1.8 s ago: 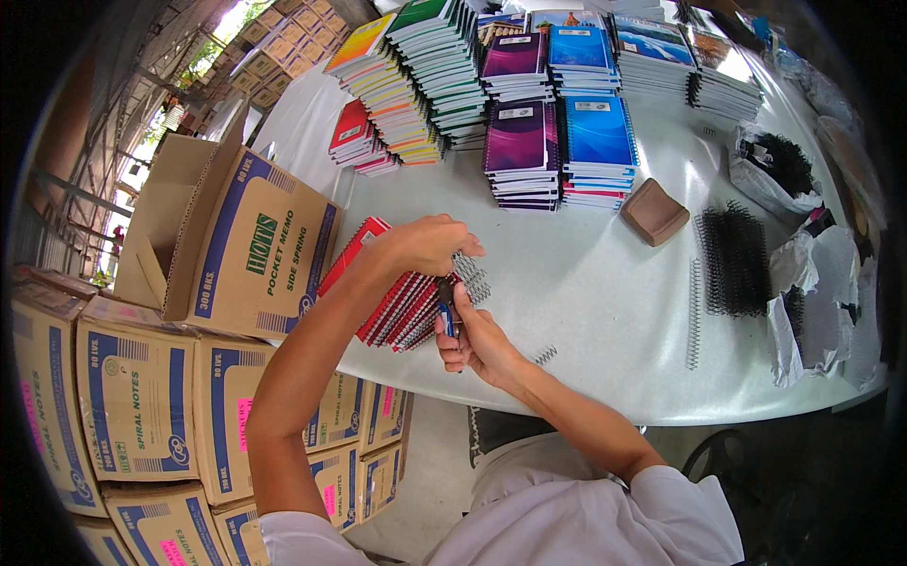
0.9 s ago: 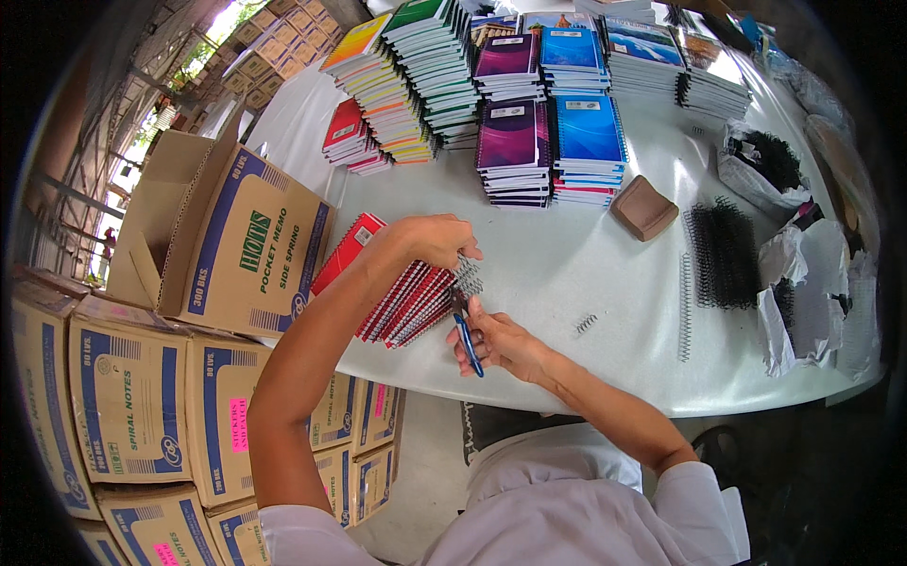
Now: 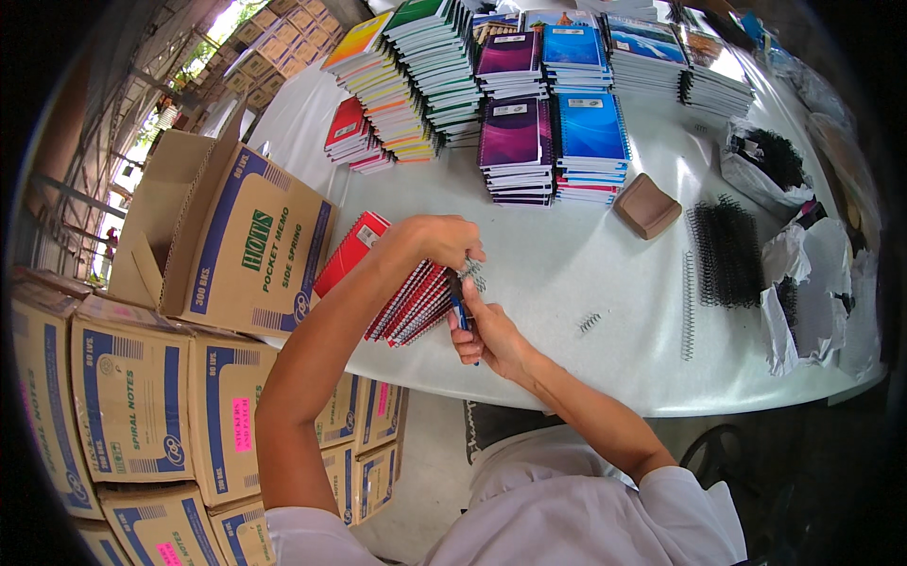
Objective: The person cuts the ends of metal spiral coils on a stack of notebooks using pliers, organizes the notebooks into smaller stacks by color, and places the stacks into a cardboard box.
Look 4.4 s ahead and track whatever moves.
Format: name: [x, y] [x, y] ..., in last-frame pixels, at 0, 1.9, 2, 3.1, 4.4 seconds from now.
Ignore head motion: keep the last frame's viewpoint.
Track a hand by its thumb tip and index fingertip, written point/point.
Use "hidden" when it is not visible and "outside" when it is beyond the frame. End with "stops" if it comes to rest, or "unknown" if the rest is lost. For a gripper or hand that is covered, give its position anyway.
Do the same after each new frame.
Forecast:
blue-handled cutting pliers: [461, 310] [462, 333] [462, 333] [466, 335] [470, 348]
right hand: [472, 281]/[449, 330] [483, 295]/[449, 342] [484, 295]/[450, 342] [479, 299]/[454, 348] [486, 306]/[459, 354]

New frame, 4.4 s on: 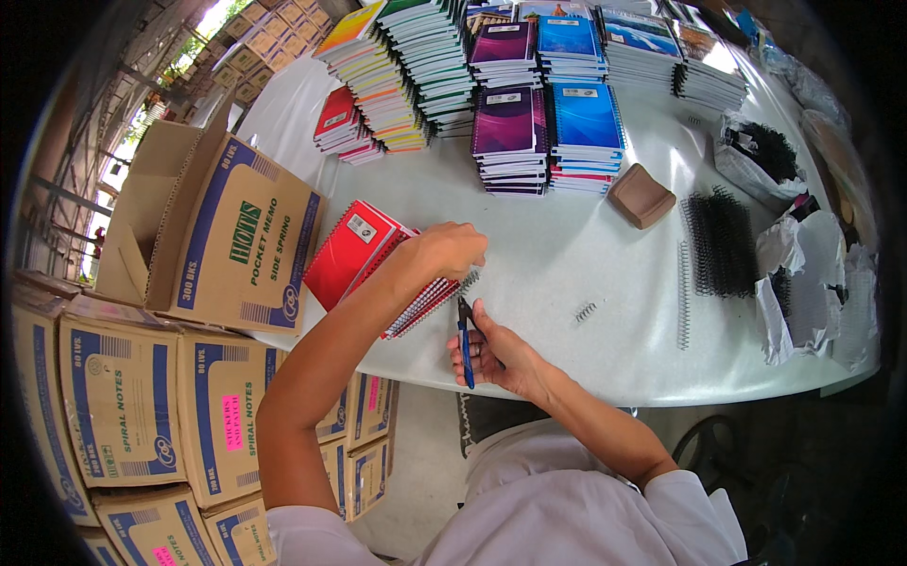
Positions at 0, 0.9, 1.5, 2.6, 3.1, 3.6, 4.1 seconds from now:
blue-handled cutting pliers: [465, 338] [462, 329] [465, 328] [464, 325] [604, 281] stops
stack of red spiral notebooks: [378, 270] [376, 269] [376, 271] [374, 270] [376, 267] [360, 276] [360, 276]
bunch of metal coil offcuts: [469, 277] [470, 278] [471, 277] [472, 278] [487, 284] [475, 275] [503, 289]
left hand: [451, 266]/[476, 263] [454, 267]/[478, 261] [450, 267]/[477, 264] [458, 271]/[486, 253] [473, 267]/[514, 249] [444, 246]/[471, 191] [400, 333]/[409, 291]
right hand: [479, 296]/[452, 346] [475, 289]/[450, 337] [474, 291]/[453, 342] [477, 287]/[456, 335] [576, 302]/[610, 277] [484, 326]/[486, 249] [497, 301]/[503, 289]

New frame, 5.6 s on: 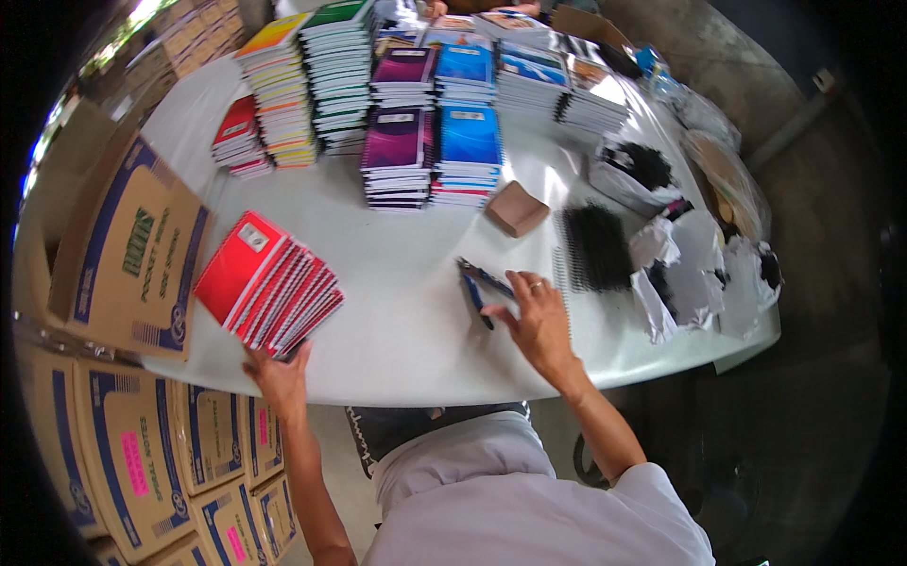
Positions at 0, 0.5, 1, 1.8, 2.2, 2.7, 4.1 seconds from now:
blue-handled cutting pliers: [479, 286] [428, 314] [302, 233] [299, 237] [302, 246] [300, 252] [307, 258]
stack of red spiral notebooks: [268, 287] [273, 265] [258, 267] [258, 266] [262, 262] stops
left hand: [305, 347]/[252, 327] [272, 332]/[237, 310] [279, 251]/[274, 227] [284, 256]/[271, 224] [294, 265]/[276, 224] stops
right hand: [500, 304]/[517, 276] [450, 332]/[428, 298] [332, 212]/[296, 220] [339, 221]/[321, 217] [339, 226]/[317, 226] [340, 231]/[317, 232] [344, 252]/[321, 244]

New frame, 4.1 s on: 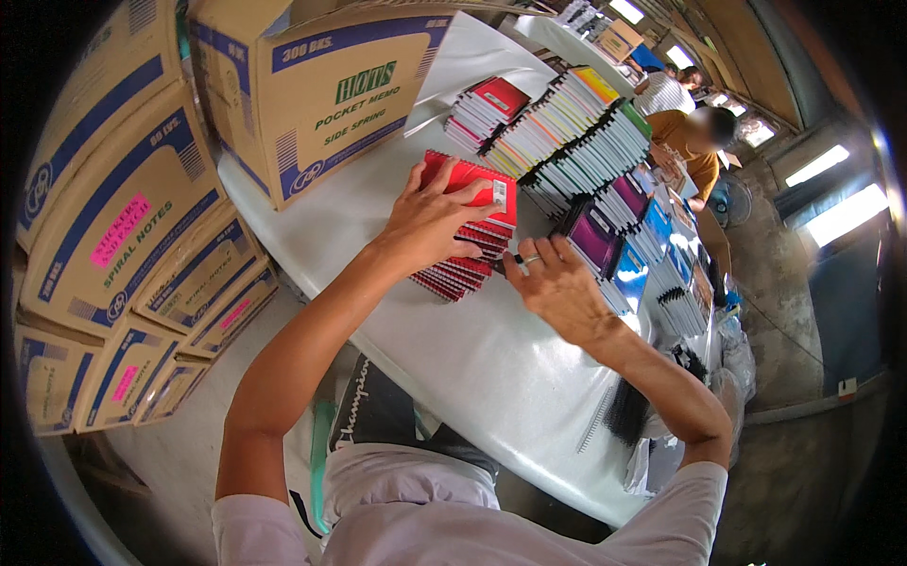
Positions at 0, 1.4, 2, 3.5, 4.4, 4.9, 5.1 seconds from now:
blue-handled cutting pliers: [513, 263] [501, 287] [494, 289] [493, 289] hidden hidden hidden
right hand: [531, 283]/[519, 261] [519, 297]/[500, 281] [515, 306]/[497, 288] [513, 295]/[504, 286] [495, 308]/[496, 294] [499, 305]/[485, 294] [496, 307]/[484, 297]

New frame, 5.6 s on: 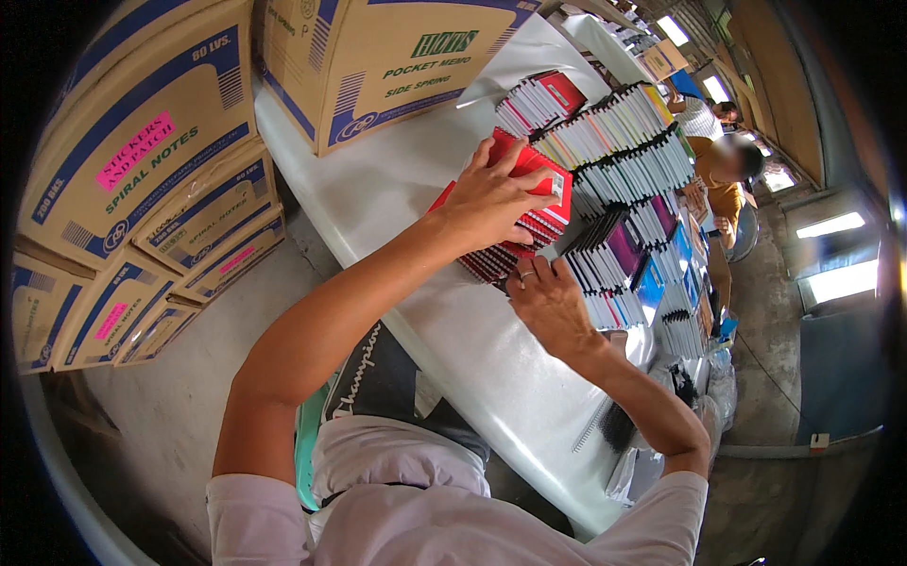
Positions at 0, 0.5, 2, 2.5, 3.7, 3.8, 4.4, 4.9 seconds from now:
stack of red spiral notebooks: [512, 204] [513, 205] [505, 210] [480, 212] [414, 192] stops
left hand: [522, 239]/[555, 199] [523, 239]/[556, 199] [465, 158]/[463, 188] [395, 151]/[396, 184] [400, 144]/[395, 165] [398, 144]/[393, 165] [395, 140]/[385, 162] [391, 145]/[383, 165]
right hand: [525, 305]/[521, 289] [514, 308]/[511, 298] [548, 178]/[505, 193] [561, 266]/[528, 270] [493, 219]/[459, 230] [497, 221]/[460, 230] [484, 222]/[443, 235] [482, 222]/[448, 236]

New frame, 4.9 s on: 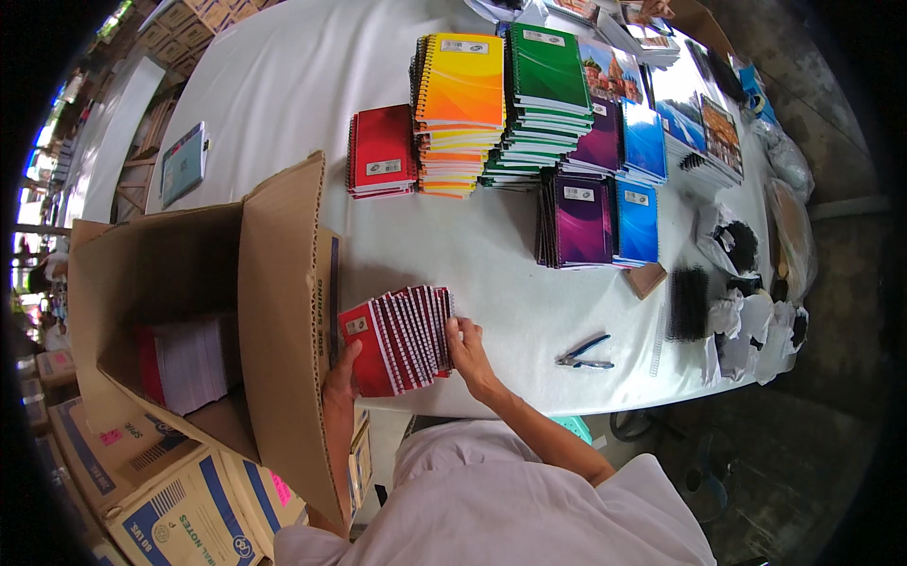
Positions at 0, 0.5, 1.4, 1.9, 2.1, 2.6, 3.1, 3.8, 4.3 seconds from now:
stack of red spiral notebooks: [397, 340] [394, 319] [323, 118] [331, 121] [344, 118] [365, 110] [374, 102] [367, 98] [367, 98]
left hand: [356, 343]/[365, 328] [349, 300]/[358, 280] [277, 106]/[302, 106] [300, 112]/[322, 117] [328, 102]/[335, 101] [315, 77]/[334, 78] [320, 89]/[353, 87] [329, 67]/[339, 71] [297, 506]/[236, 444]
right hand: [456, 318]/[448, 327] [445, 297]/[438, 306] [384, 108]/[386, 114] [385, 129]/[391, 113] [401, 164]/[412, 133] [407, 215]/[411, 191] [413, 205]/[404, 195] [566, 72]/[569, 61] [608, 3]/outside

